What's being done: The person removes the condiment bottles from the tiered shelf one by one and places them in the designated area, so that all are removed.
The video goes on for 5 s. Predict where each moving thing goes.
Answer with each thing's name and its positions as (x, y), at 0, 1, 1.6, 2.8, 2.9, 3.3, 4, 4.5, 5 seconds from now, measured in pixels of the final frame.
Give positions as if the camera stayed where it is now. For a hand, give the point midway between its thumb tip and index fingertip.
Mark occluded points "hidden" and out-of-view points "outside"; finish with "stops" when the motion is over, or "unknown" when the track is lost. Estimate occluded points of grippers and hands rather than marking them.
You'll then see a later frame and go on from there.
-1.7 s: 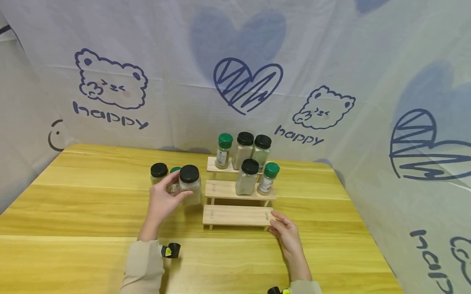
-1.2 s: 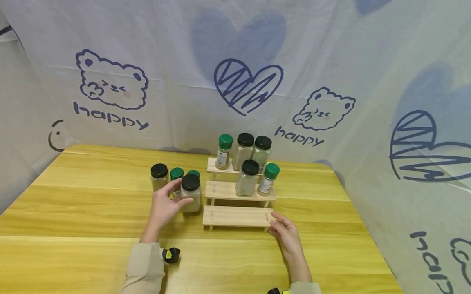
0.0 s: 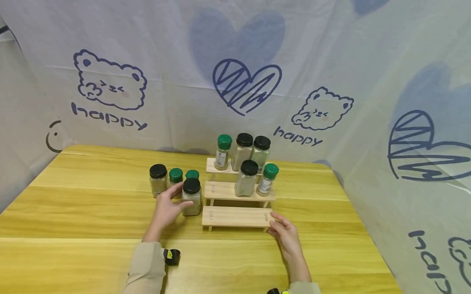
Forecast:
left hand: (190, 190) (191, 190) (188, 184) (211, 177) (215, 178) (228, 176) (240, 169) (245, 172) (245, 172)

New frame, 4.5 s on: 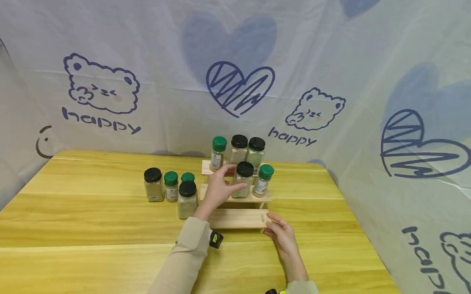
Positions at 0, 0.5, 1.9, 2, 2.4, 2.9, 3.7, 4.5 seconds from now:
square spice jar with black lid: (242, 180) (242, 180) (227, 187) (226, 188) (221, 192) (211, 196) (192, 203) (171, 205)
left hand: (240, 173) (240, 174) (227, 180) (225, 181) (220, 186) (210, 190) (192, 197) (172, 198)

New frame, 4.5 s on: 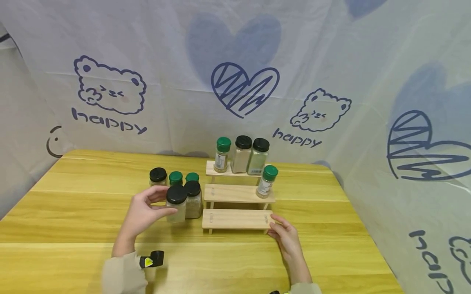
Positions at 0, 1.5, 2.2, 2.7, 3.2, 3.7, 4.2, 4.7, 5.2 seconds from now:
left hand: (176, 197) (174, 193) (172, 193) (167, 193) (163, 193) (177, 197) (190, 197) (209, 197) (228, 197)

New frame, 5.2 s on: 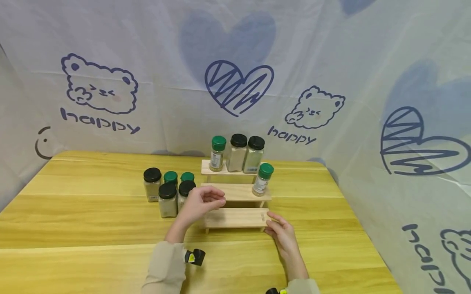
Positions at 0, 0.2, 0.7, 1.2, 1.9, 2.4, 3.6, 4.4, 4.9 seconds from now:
round spice bottle with green cap: (262, 180) (262, 180) (262, 180) (262, 180) (262, 180) (263, 179) (257, 179) (244, 183) (236, 187)
left hand: (224, 196) (230, 193) (241, 184) (251, 173) (260, 172) (264, 173) (259, 173) (246, 177) (238, 180)

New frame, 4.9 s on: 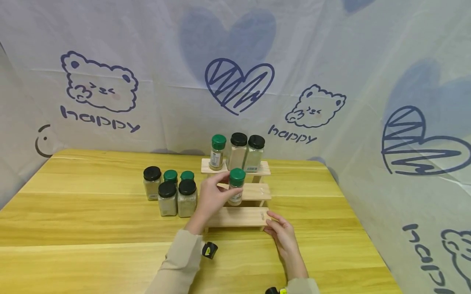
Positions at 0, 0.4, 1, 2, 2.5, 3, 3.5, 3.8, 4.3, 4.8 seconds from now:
round spice bottle with green cap: (235, 186) (228, 188) (218, 194) (188, 201) (171, 202) (156, 205) (145, 203) (147, 202) (147, 199) (149, 199)
left hand: (238, 179) (231, 181) (220, 188) (191, 196) (175, 196) (159, 198) (149, 196) (149, 194) (150, 192) (152, 191)

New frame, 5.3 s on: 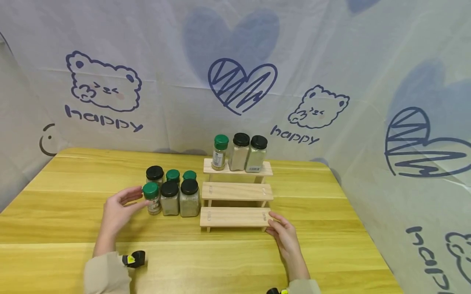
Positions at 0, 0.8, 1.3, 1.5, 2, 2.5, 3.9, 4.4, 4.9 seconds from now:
left hand: (149, 191) (152, 197) (166, 196) (171, 195) (185, 192) (200, 188) (216, 159) (218, 150) (223, 150)

